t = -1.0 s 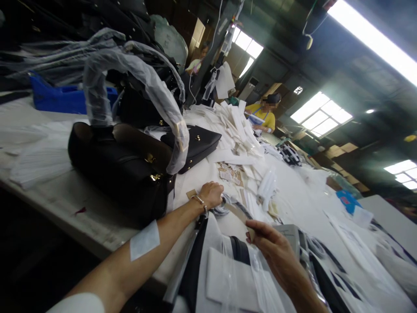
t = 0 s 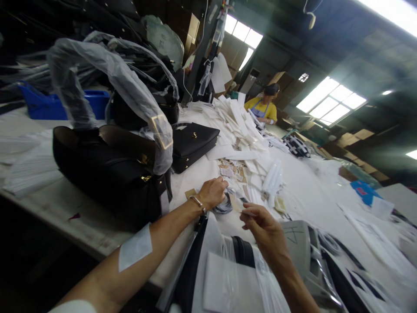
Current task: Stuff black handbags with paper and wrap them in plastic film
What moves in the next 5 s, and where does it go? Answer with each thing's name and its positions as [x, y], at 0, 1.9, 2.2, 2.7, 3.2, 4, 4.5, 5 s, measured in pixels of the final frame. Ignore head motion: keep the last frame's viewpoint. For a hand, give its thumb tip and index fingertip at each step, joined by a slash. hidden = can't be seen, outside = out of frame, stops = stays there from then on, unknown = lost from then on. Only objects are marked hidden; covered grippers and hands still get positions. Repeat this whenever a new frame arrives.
coiled plastic-wrapped strap: [223, 203] [222, 204] [221, 206] [220, 214] [223, 213] [223, 216] stops
left hand: [221, 193]/[226, 189] [227, 182]/[219, 194] [232, 186]/[227, 195] [222, 193]/[221, 197] [227, 187]/[226, 191] [228, 193]/[227, 195] [225, 196]/[227, 192] [225, 209]/[227, 202]
right hand: [242, 215]/[242, 216] [231, 199]/[228, 202] [231, 201]/[225, 203] [224, 197]/[223, 199] [228, 198]/[227, 200] stops

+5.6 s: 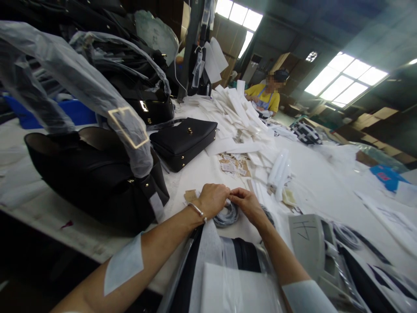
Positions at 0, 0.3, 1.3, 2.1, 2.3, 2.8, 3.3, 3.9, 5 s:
coiled plastic-wrapped strap: [225, 214] [225, 213] [224, 214] [224, 210] [224, 209] [226, 209] [225, 205] [230, 203] [229, 204]
piece of clear tape: hidden hidden hidden hidden hidden [345, 299] [358, 306] [291, 250] [231, 189]
left hand: [226, 201]/[225, 198] [225, 199]/[226, 196] [224, 201]/[226, 195] [227, 201]/[228, 198] [227, 201]/[228, 198] [226, 203]/[229, 199] [224, 198]/[230, 195] [228, 196]/[233, 191] [230, 194]/[232, 185]
right hand: [227, 195]/[229, 196] [228, 200]/[225, 200] [229, 200]/[225, 198] [359, 287]/[347, 288] [349, 279]/[344, 285] [357, 285]/[352, 289] outside [296, 257]/[290, 257] [231, 195]/[235, 187]

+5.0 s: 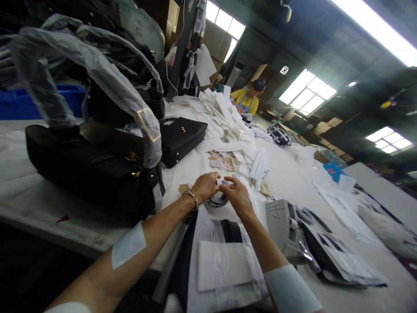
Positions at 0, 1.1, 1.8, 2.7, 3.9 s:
black handbag wrapped in white foam and film: [220, 257] [220, 257] [220, 257] [220, 257] [295, 286]
coiled plastic-wrapped strap: [218, 195] [220, 202] [219, 199] [224, 201] [246, 202]
left hand: [219, 186]/[221, 178] [220, 192]/[225, 185] [221, 191]/[224, 185] [219, 185]/[220, 182] [249, 203]/[254, 193]
right hand: [221, 186]/[223, 180] [222, 190]/[225, 186] [223, 191]/[224, 186] [265, 263]/[271, 287] [335, 300]/[302, 282]

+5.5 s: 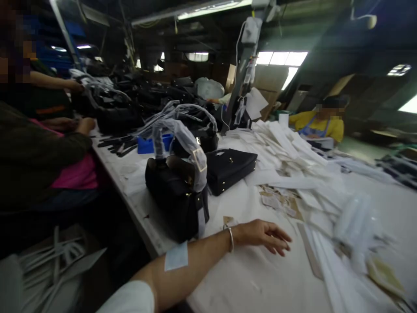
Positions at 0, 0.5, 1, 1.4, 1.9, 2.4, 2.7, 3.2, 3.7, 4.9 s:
black handbag with plastic-wrapped handle: [176, 198] [176, 198] [176, 200] [178, 207] [235, 278] [248, 308] [244, 306] [243, 295] [283, 288] outside
left hand: [288, 248]/[291, 242] [290, 272]/[287, 260] [218, 300]/[222, 297] [206, 297]/[212, 292] outside outside outside outside unknown

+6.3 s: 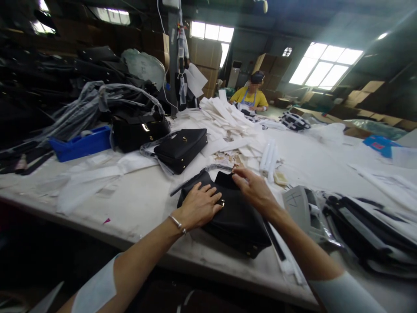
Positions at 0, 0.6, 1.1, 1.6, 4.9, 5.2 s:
black handbag with plastic-wrapped handle: [225, 213] [218, 221] [215, 207] [213, 201] stops
white wrapping sheet: hidden hidden hidden hidden [214, 144] [241, 156]
left hand: [222, 206]/[224, 196] [214, 237]/[212, 214] [209, 216]/[215, 199] [217, 231]/[218, 208] unknown
right hand: [234, 179]/[233, 175] [224, 214]/[223, 204] [235, 225]/[229, 199] [231, 225]/[225, 206] [221, 148]/[222, 150] [262, 168]/[260, 170]

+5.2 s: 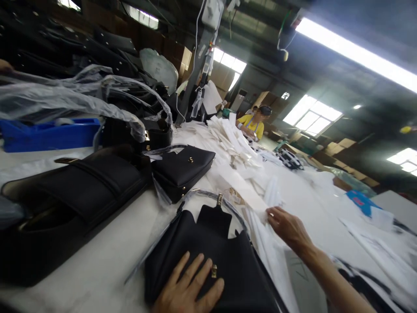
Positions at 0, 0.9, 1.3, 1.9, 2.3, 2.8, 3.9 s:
white wrapping sheet: [246, 193] [259, 214] [261, 216] [263, 217] [279, 231] [229, 255] [222, 260]
right hand: [270, 216]/[266, 216] [260, 254]/[256, 240] [261, 256]/[258, 248] [262, 245]/[257, 241] [284, 237]/[277, 231] [228, 295]/[219, 291] [214, 296]/[202, 268]

